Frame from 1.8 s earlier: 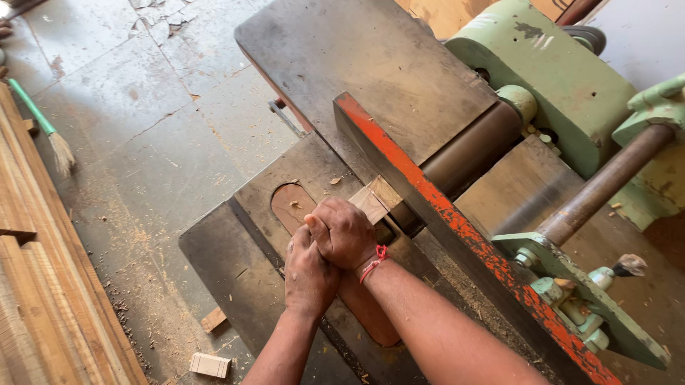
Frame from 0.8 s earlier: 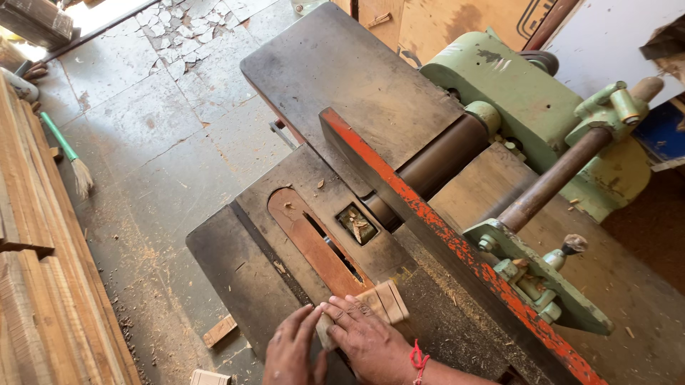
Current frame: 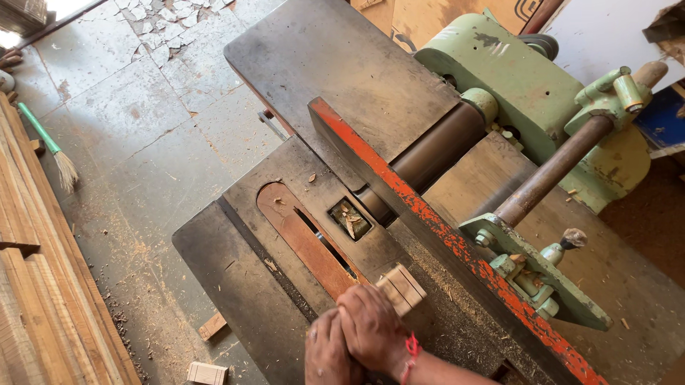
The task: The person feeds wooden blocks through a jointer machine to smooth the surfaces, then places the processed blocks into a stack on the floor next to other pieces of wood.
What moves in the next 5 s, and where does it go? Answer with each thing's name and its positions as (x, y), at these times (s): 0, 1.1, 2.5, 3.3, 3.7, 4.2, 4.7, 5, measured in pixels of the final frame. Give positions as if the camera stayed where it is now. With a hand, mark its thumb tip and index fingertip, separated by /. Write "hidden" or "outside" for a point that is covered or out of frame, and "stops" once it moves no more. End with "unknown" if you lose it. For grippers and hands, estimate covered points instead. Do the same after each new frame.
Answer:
wooden block with grooved ends: (392, 295) (374, 226) (341, 216) (399, 245) (395, 247) (370, 241) (366, 231) (363, 224)
left hand: (353, 334)/(340, 307) (345, 267)/(326, 244) (325, 260)/(304, 241) (372, 296)/(352, 267) (370, 285)/(350, 266) (343, 278)/(346, 277) (337, 270)/(332, 259) (344, 266)/(323, 249)
right hand: (343, 307)/(342, 302) (320, 230)/(328, 239) (284, 239)/(293, 241) (336, 268)/(347, 263) (341, 266)/(345, 267) (322, 262)/(326, 266) (317, 249)/(318, 253) (309, 244)/(315, 247)

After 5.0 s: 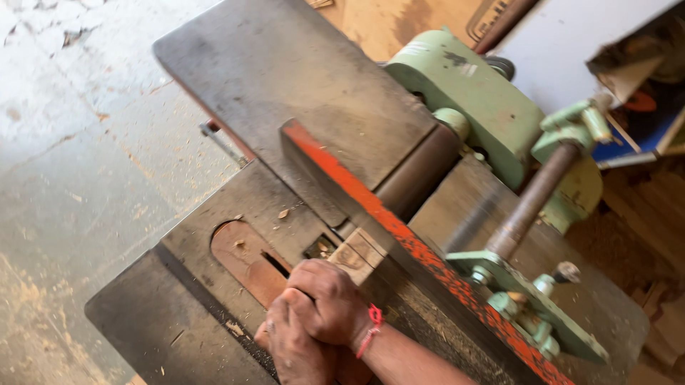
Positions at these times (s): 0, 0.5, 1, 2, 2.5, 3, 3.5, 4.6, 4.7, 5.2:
wooden block with grooved ends: (351, 260) (344, 245) (339, 235) (356, 331) (383, 320) (395, 284) (377, 258) (352, 261) (370, 279) (418, 296)
left hand: (325, 309)/(299, 289) (309, 299)/(289, 283) (303, 284)/(283, 269) (322, 348)/(315, 338) (351, 347)/(344, 333) (367, 333)/(360, 316) (353, 311)/(338, 296) (332, 313)/(317, 298) (347, 330)/(337, 314) (385, 346)/(372, 321)
right hand: (289, 293)/(295, 293) (275, 276)/(284, 278) (266, 261)/(275, 264) outside (326, 368)/(322, 355) (350, 319)/(342, 315) (325, 297)/(325, 297) (296, 304)/(303, 303) (316, 322)/(318, 319) (375, 337)/(368, 328)

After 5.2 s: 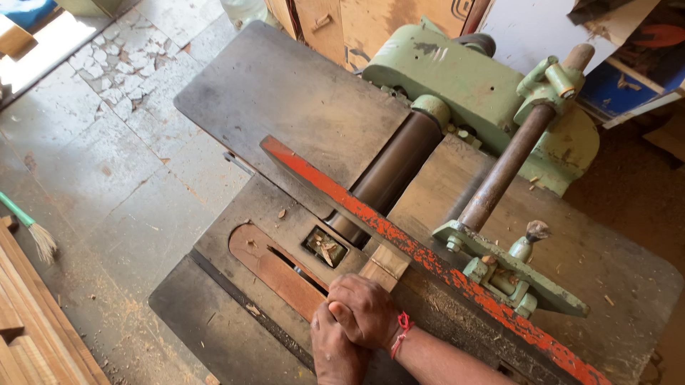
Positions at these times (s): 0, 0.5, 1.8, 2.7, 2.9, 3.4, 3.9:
wooden block with grooved ends: (380, 272) (356, 245) (326, 225) (376, 279) (383, 278) (358, 243) (332, 224)
left hand: (364, 319)/(349, 299) (340, 290)/(326, 276) (314, 266)/(305, 255) (358, 320)/(347, 302) (365, 323)/(354, 302) (341, 289)/(327, 267) (315, 267)/(303, 249)
right hand: (329, 306)/(334, 302) (304, 271)/(309, 272) (271, 242)/(281, 247) (324, 319)/(326, 315) (334, 308)/(336, 307) (309, 261)/(311, 267) (279, 239)/(285, 246)

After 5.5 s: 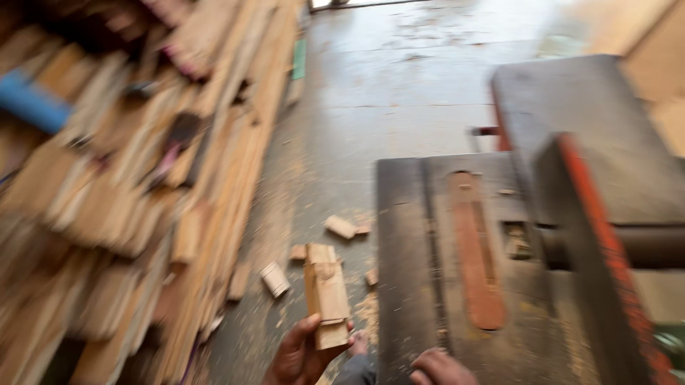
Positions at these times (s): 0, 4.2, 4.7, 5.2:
wooden block with scored lines: (187, 235) (187, 235) (203, 251) (315, 271)
left hand: (314, 315)/(339, 304) (209, 261)/(202, 250) (202, 268)/(180, 268) (290, 293)/(291, 288)

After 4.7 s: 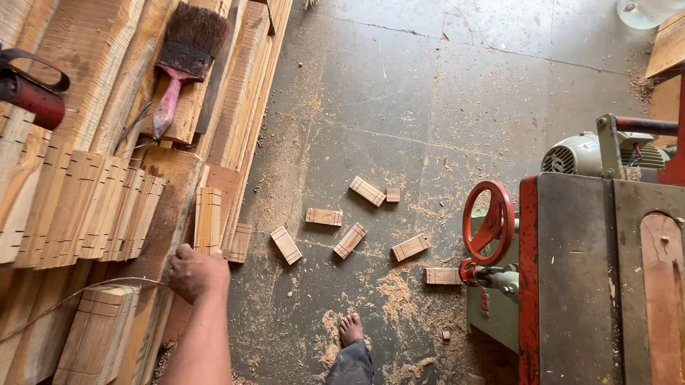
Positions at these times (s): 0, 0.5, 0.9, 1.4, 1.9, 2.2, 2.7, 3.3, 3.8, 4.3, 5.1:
wooden block with scored lines: (208, 225) (393, 290) (558, 382) (576, 352) outside outside outside outside outside outside outside
left hand: (214, 256)/(183, 254) (369, 326)/(361, 312) outside (541, 384)/(565, 335) outside/(648, 367) outside/(671, 368) outside outside outside outside/(667, 289) outside

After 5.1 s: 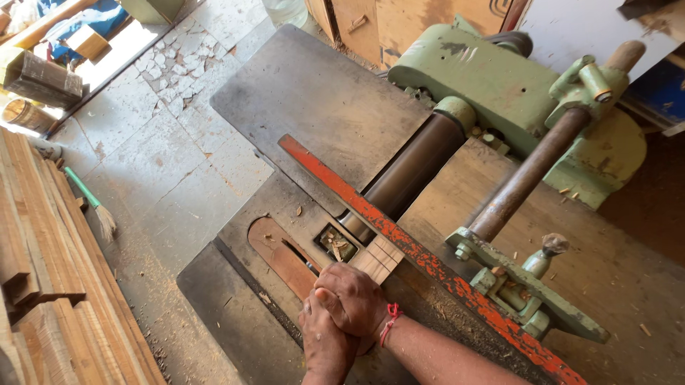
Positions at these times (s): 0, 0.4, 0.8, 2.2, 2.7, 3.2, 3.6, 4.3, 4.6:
wooden block with scored lines: (374, 264) (357, 250) (341, 241) (336, 259) (375, 258) (344, 236) (325, 212) (335, 293) (345, 307)
left hand: (358, 309)/(336, 285) (338, 297)/(314, 273) (324, 289)/(304, 265) (327, 310)/(310, 294) (356, 308)/(335, 281) (325, 285)/(304, 259) (310, 256)/(290, 240) (318, 338)/(305, 321) (336, 345)/(323, 324)
right hand: (316, 289)/(319, 289) (299, 271)/(302, 273) (282, 262)/(288, 265) (281, 295)/(290, 295) (321, 281)/(322, 280) (289, 255)/(292, 258) (271, 229)/(278, 234) (291, 370)/(289, 332) (300, 376)/(300, 346)

